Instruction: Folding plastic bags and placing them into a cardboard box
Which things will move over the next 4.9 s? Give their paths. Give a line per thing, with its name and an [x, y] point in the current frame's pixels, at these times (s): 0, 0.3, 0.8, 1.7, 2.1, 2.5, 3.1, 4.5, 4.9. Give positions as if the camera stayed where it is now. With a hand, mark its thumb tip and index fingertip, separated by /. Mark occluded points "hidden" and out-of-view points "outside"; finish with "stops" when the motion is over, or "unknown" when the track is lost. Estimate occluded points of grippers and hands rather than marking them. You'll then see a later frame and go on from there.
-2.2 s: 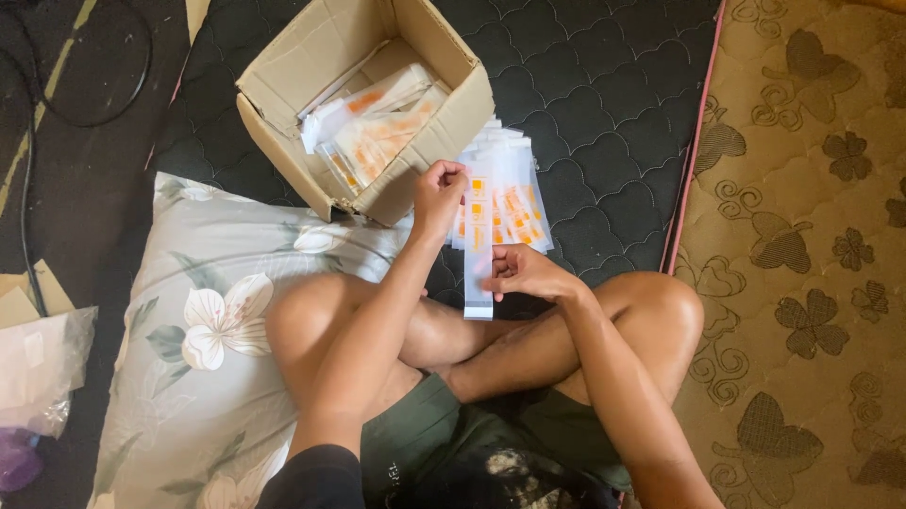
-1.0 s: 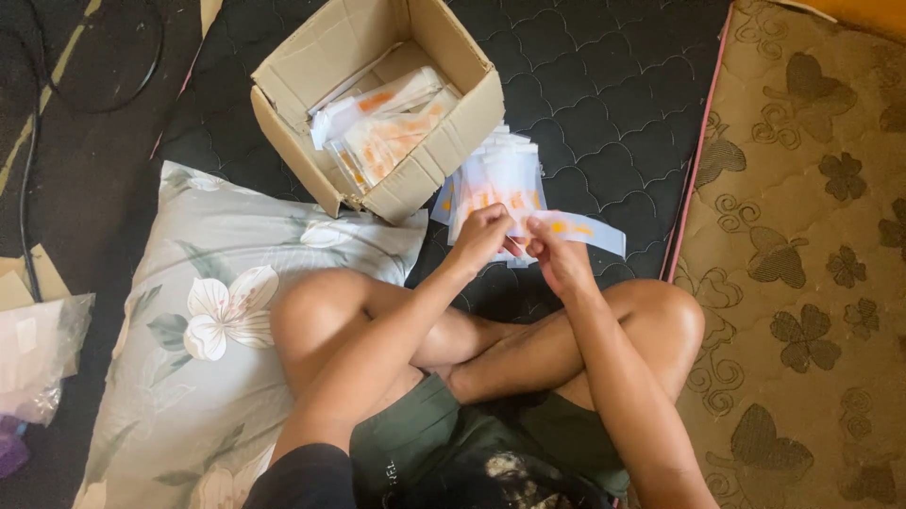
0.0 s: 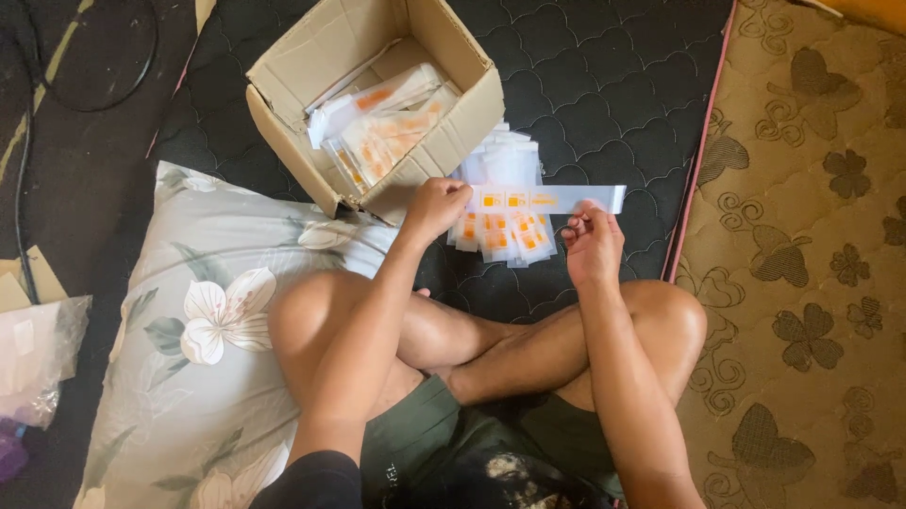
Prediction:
clear plastic bag with orange print: [545, 199] [544, 205] [542, 205] [516, 256] [493, 231] [479, 215] [479, 218] [519, 216] [524, 225]
left hand: [467, 195]/[467, 208] [472, 212]/[470, 224] [473, 209]/[466, 230] [506, 214]/[508, 206] [484, 179]/[484, 175] [466, 163]/[466, 160] [469, 166]/[468, 161] [497, 222]/[501, 199] [495, 213]/[509, 208]
right hand: [587, 205]/[587, 206] [588, 207]/[588, 206] [583, 208]/[584, 206] [517, 221]/[521, 217] [505, 240]/[505, 234] [484, 286]/[489, 278] [485, 298]/[484, 289] [531, 220]/[534, 218] [572, 204]/[536, 204]

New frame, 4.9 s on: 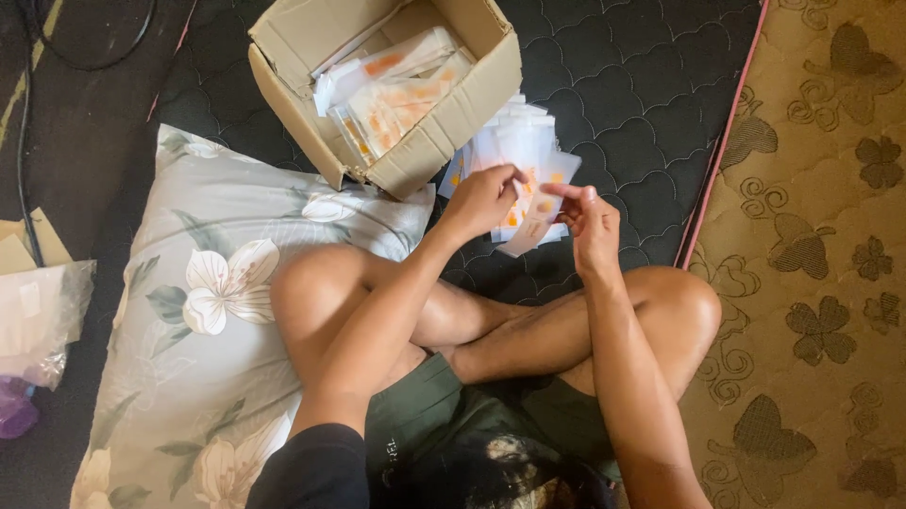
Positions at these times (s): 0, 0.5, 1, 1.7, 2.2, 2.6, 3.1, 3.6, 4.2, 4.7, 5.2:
clear plastic bag with orange print: [539, 206] [516, 202] [498, 214] [498, 219] [496, 187] [568, 174] [571, 197] [548, 179] [547, 174] [546, 175] [555, 201]
left hand: [509, 192]/[524, 188] [506, 162]/[508, 163] [494, 152]/[495, 151] [500, 155]/[500, 153] [468, 133]/[470, 130] [513, 168]/[501, 166] [510, 187]/[509, 197] [477, 164]/[477, 179] [476, 155]/[481, 154] [470, 153]/[476, 151] [493, 218]/[497, 208]
right hand: [592, 186]/[552, 185] [538, 205]/[512, 205] [498, 271]/[486, 275] [494, 280]/[482, 280] [509, 248]/[504, 242] [585, 189]/[580, 198] [561, 189]/[558, 192] [600, 184]/[601, 183] [602, 183]/[605, 180] [596, 186]/[600, 184] [588, 182]/[595, 173]

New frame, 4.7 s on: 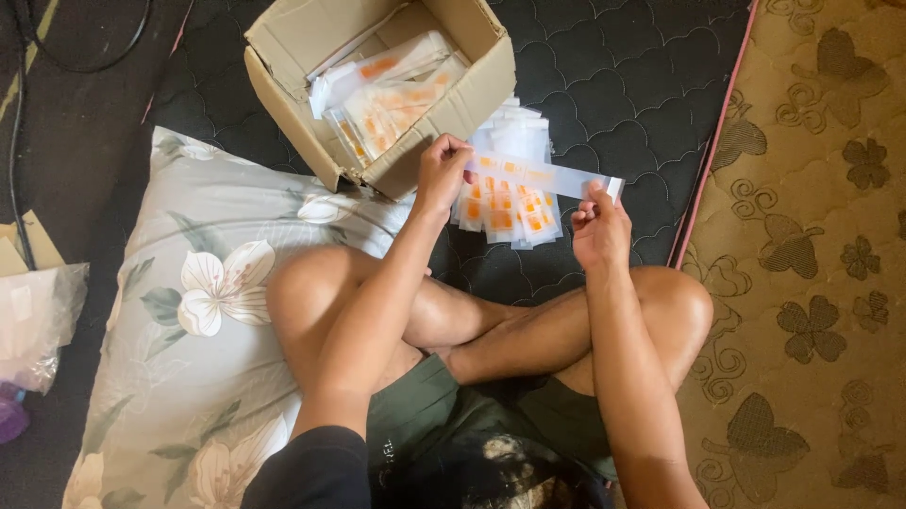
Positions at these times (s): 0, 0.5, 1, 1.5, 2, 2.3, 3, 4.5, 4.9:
clear plastic bag with orange print: [542, 175] [551, 202] [531, 196] [496, 209] [495, 210] [495, 211] [497, 211] [524, 174] [520, 170]
left hand: [468, 154]/[473, 152] [490, 219]/[494, 209] [521, 180]/[525, 175] [485, 148]/[488, 148] [487, 153]/[490, 154] [488, 154]/[491, 155] [489, 155]/[490, 153] [465, 166]/[469, 170] [464, 166]/[467, 170]
right hand: [592, 187]/[596, 185] [584, 182]/[591, 174] [525, 208]/[549, 175] [483, 278]/[480, 263] [482, 287]/[485, 278] [481, 286]/[483, 278] [483, 286]/[483, 278] [590, 182]/[590, 183] [594, 182]/[590, 179]

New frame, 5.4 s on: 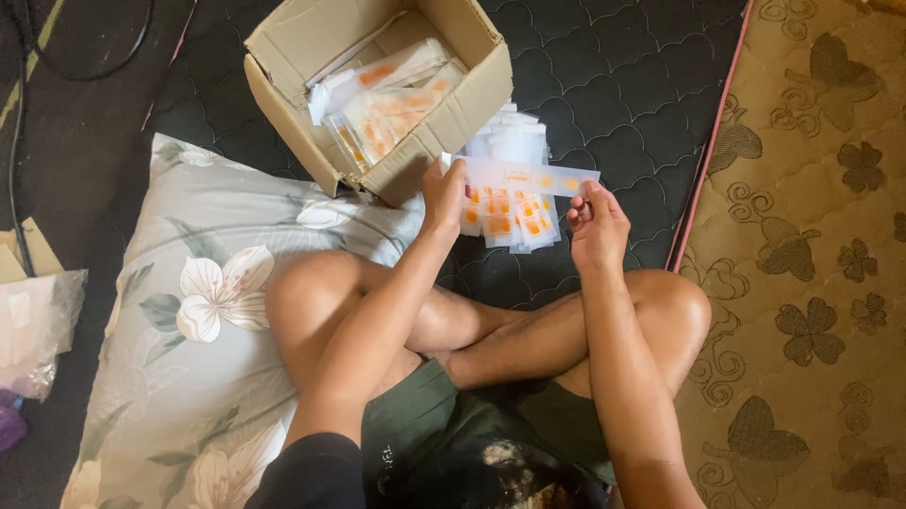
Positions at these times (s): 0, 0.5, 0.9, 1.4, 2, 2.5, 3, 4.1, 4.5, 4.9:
clear plastic bag with orange print: [520, 175] [518, 175] [555, 187] [533, 224] [491, 219] [487, 217] [486, 217] [526, 197] [531, 214] [514, 212]
left hand: [463, 172]/[466, 177] [464, 171]/[467, 176] [501, 205]/[493, 188] [521, 203]/[527, 199] [476, 152]/[478, 145] [476, 149]/[477, 140] [476, 147]/[475, 140] [492, 199]/[489, 182] [514, 199]/[525, 190] [508, 182]/[511, 182]
right hand: [594, 187]/[588, 184] [588, 189]/[585, 184] [617, 184]/[616, 181] [531, 200]/[538, 196] [491, 247]/[497, 251] [489, 274]/[485, 275] [494, 275]/[486, 276] [545, 202]/[545, 198] [571, 192]/[531, 200] [521, 211]/[507, 215]

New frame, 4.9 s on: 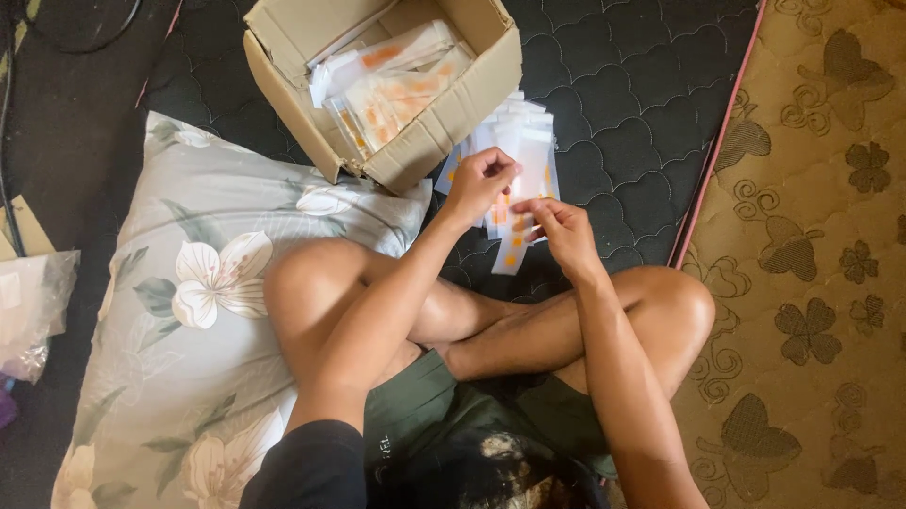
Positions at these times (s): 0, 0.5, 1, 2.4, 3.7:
clear plastic bag with orange print: [522, 202] [502, 185] [501, 188] [503, 168] hidden
left hand: [517, 170]/[520, 171] [492, 144]/[493, 148] [491, 145]/[493, 148] [489, 135]/[489, 137] [399, 138]/[388, 139]
right hand: [530, 201]/[515, 205] [507, 234]/[498, 246] [500, 254]/[493, 264] [501, 230]/[506, 218] [338, 84]/[339, 76]

